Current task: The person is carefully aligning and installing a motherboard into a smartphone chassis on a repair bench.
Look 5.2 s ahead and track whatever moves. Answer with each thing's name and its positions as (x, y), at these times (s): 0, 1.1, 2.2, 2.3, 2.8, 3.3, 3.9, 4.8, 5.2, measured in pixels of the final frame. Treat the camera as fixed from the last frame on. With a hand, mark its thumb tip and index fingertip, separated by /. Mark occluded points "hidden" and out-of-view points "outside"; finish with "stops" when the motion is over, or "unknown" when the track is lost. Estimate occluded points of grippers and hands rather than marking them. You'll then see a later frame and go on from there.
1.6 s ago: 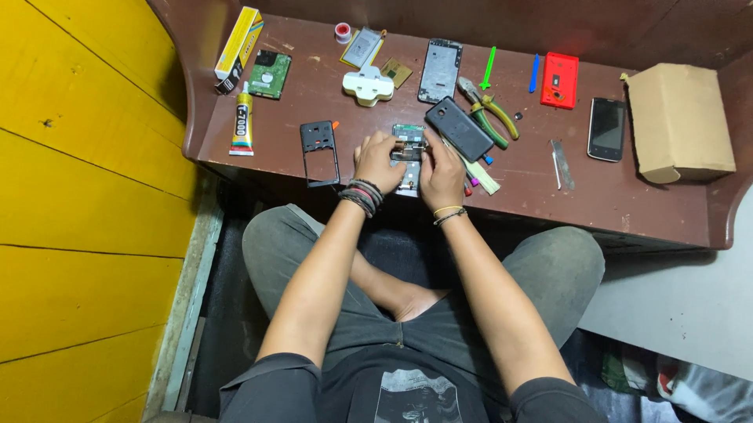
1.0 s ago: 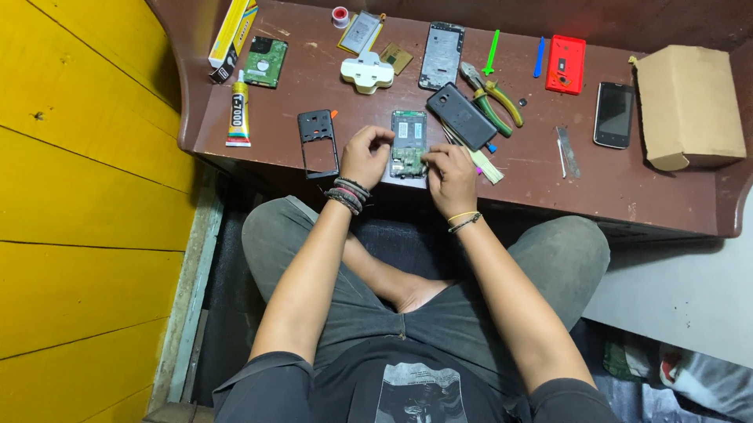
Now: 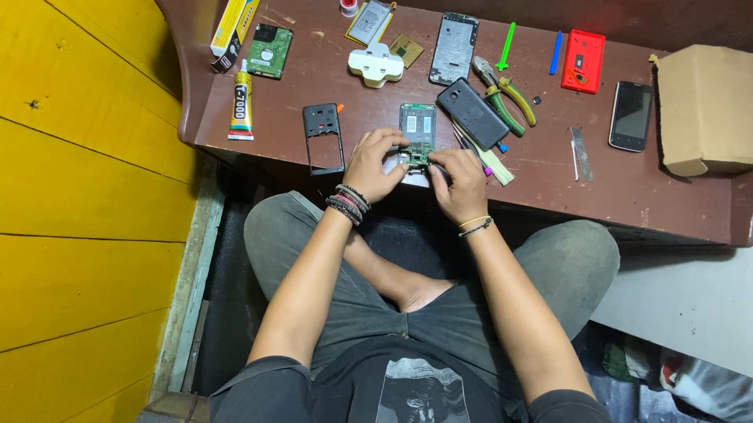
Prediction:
right hand: (431, 166)/(427, 157) (425, 179)/(423, 170) (443, 176)/(438, 163) (446, 173)/(438, 159) (430, 170)/(429, 160) (429, 163)/(424, 151) (425, 164)/(422, 153) (428, 166)/(424, 160) (432, 166)/(424, 161)

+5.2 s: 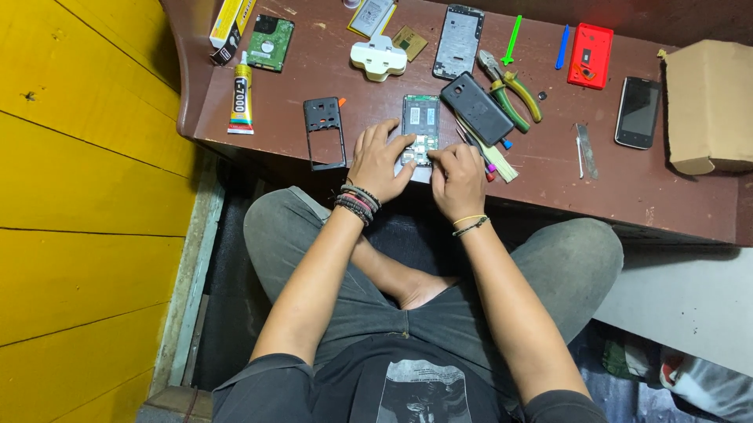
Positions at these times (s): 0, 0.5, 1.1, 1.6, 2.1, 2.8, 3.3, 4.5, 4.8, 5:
green phone motherboard: (419, 149) (418, 151) (419, 154) (418, 154) (419, 148) (420, 147) (419, 146) (420, 147) (423, 152) (429, 160)
left hand: (412, 165)/(413, 138) (412, 159)/(410, 138) (408, 160)/(406, 135) (409, 165)/(414, 141) (411, 162)/(415, 154) (413, 164)/(416, 155) (414, 163)/(416, 155) (413, 164)/(417, 156) (419, 169)/(418, 161) (431, 180)/(424, 165)
right hand: (437, 162)/(429, 156) (437, 164)/(429, 158) (434, 167)/(428, 163) (437, 167)/(430, 162) (434, 169)/(426, 163) (427, 167)/(426, 162) (435, 168)/(430, 162) (437, 170)/(430, 163) (436, 173)/(431, 169) (441, 178)/(441, 172)

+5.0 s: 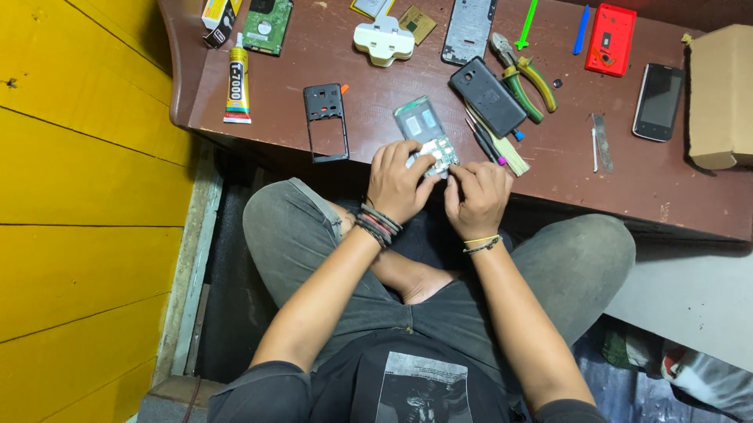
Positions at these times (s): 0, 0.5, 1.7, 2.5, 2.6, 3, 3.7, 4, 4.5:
open smartphone chassis: (425, 135) (417, 150) stops
left hand: (439, 175)/(432, 159) (449, 184)/(442, 156) (454, 179)/(442, 154) stops
right hand: (450, 173)/(450, 167) (465, 168)/(460, 159) (469, 167)/(466, 163) (466, 173)/(465, 167) (468, 173)/(463, 168) (472, 170)/(466, 166) (472, 168)/(469, 169) (470, 172)/(464, 166) (471, 173)/(465, 164)

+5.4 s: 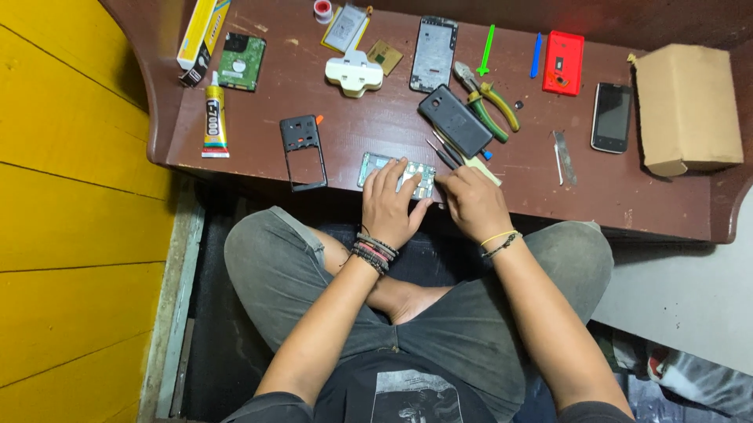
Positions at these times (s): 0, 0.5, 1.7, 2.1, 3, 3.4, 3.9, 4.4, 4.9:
open smartphone chassis: (397, 175) (397, 175) (393, 174) (397, 175) (395, 175) (393, 175) (393, 171) (401, 177) (412, 180)
green phone motherboard: (416, 180) (417, 179) (413, 177) (416, 176) (414, 176) (413, 174) (408, 166) (409, 162) (414, 161)
left hand: (432, 196)/(419, 174) (432, 197)/(418, 175) (430, 193)/(417, 171) (405, 195)/(400, 167) (404, 194)/(401, 171) (403, 193)/(400, 170) (399, 188)/(393, 161) (415, 197)/(397, 171) (422, 190)/(407, 162)
right hand: (446, 186)/(442, 185) (448, 186)/(442, 183) (442, 189)/(432, 175) (443, 189)/(431, 172) (442, 182)/(434, 176) (446, 186)/(443, 176) (432, 192)/(430, 178) (424, 198)/(422, 170) (449, 187)/(457, 172)

